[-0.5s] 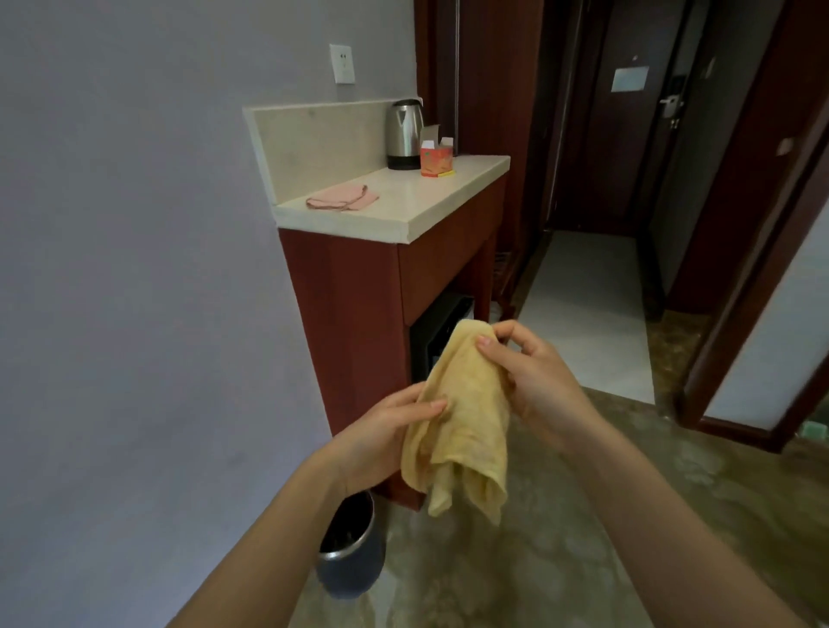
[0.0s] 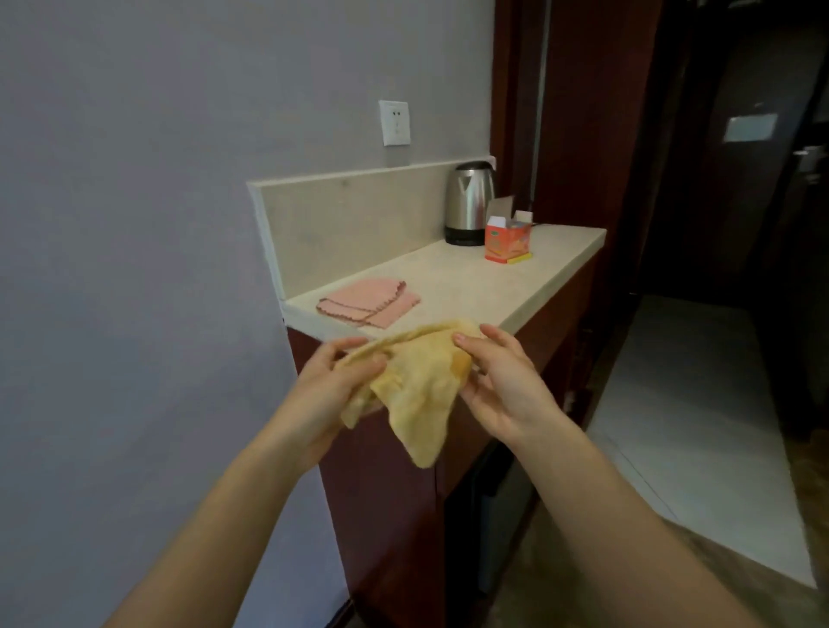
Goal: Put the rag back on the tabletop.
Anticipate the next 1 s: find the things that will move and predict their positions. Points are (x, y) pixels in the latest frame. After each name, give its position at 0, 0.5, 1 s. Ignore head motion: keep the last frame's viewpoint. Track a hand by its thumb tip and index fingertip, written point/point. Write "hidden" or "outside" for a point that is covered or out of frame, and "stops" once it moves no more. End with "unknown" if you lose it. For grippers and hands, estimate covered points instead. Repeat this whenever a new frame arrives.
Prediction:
yellow rag: (414, 381) (433, 309) (424, 317)
left hand: (392, 359)/(379, 341) (431, 329)/(401, 298) (437, 322)/(399, 294)
right hand: (454, 339)/(471, 323) (451, 289)/(446, 274) (435, 300)/(405, 282)

